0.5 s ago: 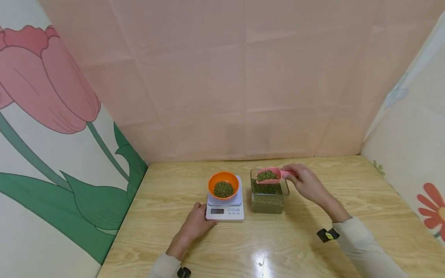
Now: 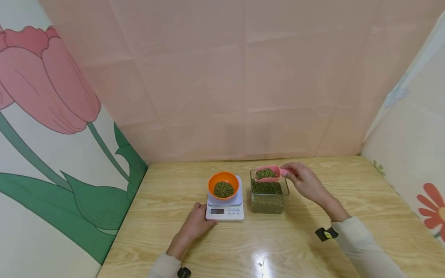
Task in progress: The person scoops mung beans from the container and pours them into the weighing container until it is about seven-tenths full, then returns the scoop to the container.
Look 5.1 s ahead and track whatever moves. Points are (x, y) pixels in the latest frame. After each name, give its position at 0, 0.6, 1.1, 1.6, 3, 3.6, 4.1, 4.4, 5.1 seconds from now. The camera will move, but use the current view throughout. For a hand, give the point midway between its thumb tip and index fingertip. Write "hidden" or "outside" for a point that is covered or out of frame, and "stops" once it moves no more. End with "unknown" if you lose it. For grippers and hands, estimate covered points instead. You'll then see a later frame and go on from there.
pink plastic scoop: (272, 174) (264, 172) (259, 170) (254, 170) (244, 172) (242, 174) stops
right hand: (290, 172) (282, 170) (275, 168) (271, 168) (260, 170) (256, 171) stops

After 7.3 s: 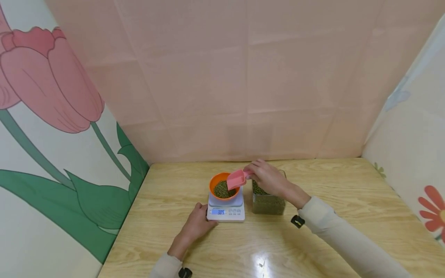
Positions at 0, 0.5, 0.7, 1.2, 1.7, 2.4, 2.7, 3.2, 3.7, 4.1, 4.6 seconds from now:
pink plastic scoop: (240, 178) (241, 177) (243, 177) (248, 174) (254, 174) (266, 173) (270, 173) (275, 175) (276, 177) stops
right hand: (253, 175) (254, 175) (257, 174) (264, 172) (270, 173) (283, 171) (287, 171) (292, 172) (292, 175) (291, 175) (289, 177)

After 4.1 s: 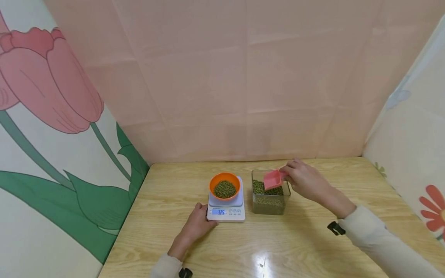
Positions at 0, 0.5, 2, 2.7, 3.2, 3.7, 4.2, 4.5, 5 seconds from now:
pink plastic scoop: (275, 178) (275, 179) (269, 182) (268, 183) stops
right hand: (291, 175) (289, 177) (282, 182) (281, 182) (279, 182) stops

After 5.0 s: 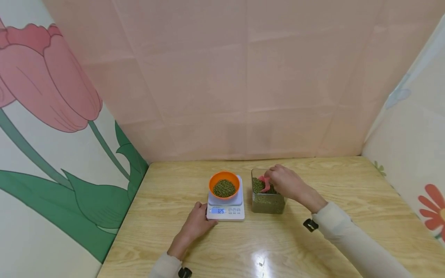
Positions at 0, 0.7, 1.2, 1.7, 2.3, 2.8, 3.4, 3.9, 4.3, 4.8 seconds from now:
right hand: (277, 180) (277, 179) (278, 180) (279, 180) (281, 180) (282, 179) (284, 180) (286, 178) (288, 177) (291, 175)

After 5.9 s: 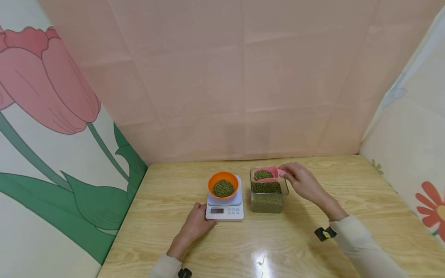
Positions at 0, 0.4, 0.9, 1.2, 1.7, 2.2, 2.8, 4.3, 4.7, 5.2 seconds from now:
pink plastic scoop: (270, 175) (267, 173) (262, 171) (260, 171) (255, 171) (249, 172) (245, 172) (243, 175) stops
right hand: (288, 173) (284, 170) (280, 169) (277, 169) (271, 169) (266, 170) (261, 169) (258, 172) stops

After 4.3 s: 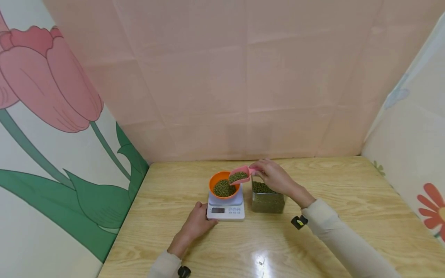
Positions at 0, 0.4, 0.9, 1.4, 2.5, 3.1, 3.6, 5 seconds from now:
pink plastic scoop: (244, 175) (243, 174) (243, 174) (243, 174) (241, 174) (242, 175) (243, 176) (258, 171)
right hand: (259, 172) (259, 172) (258, 172) (257, 172) (255, 171) (256, 172) (256, 173) (275, 168)

